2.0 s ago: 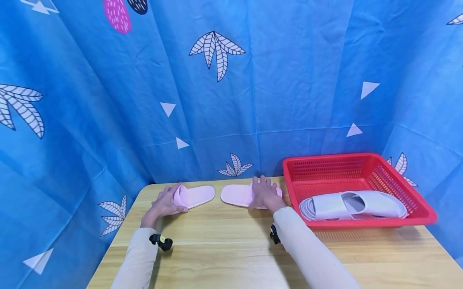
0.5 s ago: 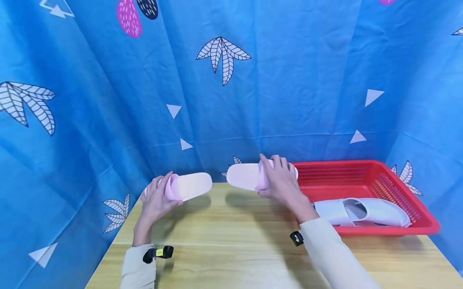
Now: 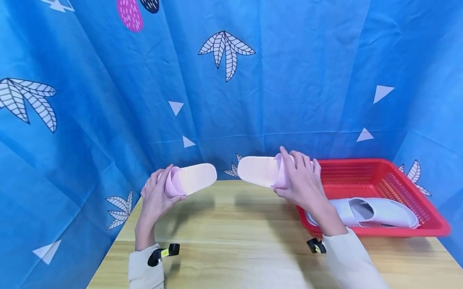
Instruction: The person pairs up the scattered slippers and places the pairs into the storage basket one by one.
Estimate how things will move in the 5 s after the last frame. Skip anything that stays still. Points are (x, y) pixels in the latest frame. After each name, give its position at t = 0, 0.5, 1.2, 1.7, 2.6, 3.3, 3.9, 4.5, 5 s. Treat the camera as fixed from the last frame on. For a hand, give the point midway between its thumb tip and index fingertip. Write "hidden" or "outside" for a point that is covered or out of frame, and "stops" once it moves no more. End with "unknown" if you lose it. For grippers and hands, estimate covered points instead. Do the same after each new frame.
pink slipper: (182, 181) (181, 180) (182, 179) (186, 179) (202, 181) (207, 182) (217, 183) (225, 185) (232, 187)
pink slipper: (278, 173) (298, 174) (316, 173) (317, 173) (306, 177) (298, 180) (291, 182) (287, 184) (283, 186)
left hand: (175, 183) (173, 182) (174, 181) (179, 182) (195, 184) (200, 184) (209, 186) unknown
right hand: (277, 171) (300, 176) (320, 177) (321, 178) (311, 181) (300, 183) (294, 186) (288, 187) (283, 188)

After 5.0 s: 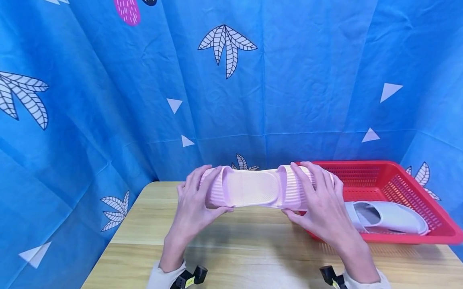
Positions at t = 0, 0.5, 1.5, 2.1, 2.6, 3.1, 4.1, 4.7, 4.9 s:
pink slipper: (231, 188) (239, 189) (245, 194) (247, 195) (248, 196) (248, 199) (247, 201) (246, 199) (245, 198)
pink slipper: (285, 188) (281, 190) (272, 195) (267, 198) (266, 200) (263, 203) (257, 204) (255, 201) (255, 200)
left hand: (223, 191) (230, 192) (236, 195) (239, 197) (241, 199) (241, 201) (244, 202) (241, 200) (240, 199)
right hand: (285, 190) (281, 192) (271, 198) (266, 202) (270, 204) (265, 206) (259, 207) (264, 206) (279, 203)

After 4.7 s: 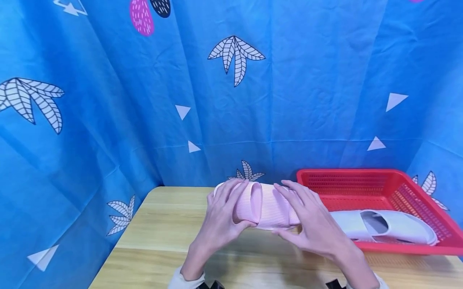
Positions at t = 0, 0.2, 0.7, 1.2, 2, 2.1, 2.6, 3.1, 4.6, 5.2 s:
pink slipper: (254, 204) (252, 203) (250, 200) (249, 200) (249, 201) (249, 201) (247, 200) hidden (275, 192) (293, 187)
pink slipper: (263, 206) (263, 205) (259, 203) (258, 202) (259, 203) (259, 203) (256, 201) hidden (284, 194) (303, 189)
right hand: (272, 211) (287, 209) (317, 214) (330, 223) (351, 242) (353, 244) (361, 249) stops

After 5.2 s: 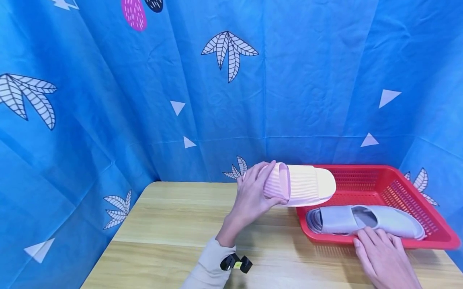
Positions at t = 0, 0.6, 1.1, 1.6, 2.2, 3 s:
pink slipper: (284, 183) (301, 183) (312, 184) (322, 185) (329, 184) (337, 182)
pink slipper: (294, 185) (310, 186) (323, 186) (333, 189) (340, 187) (348, 186)
left hand: (279, 182) (296, 181) (308, 181) (319, 182) (327, 180) (338, 177)

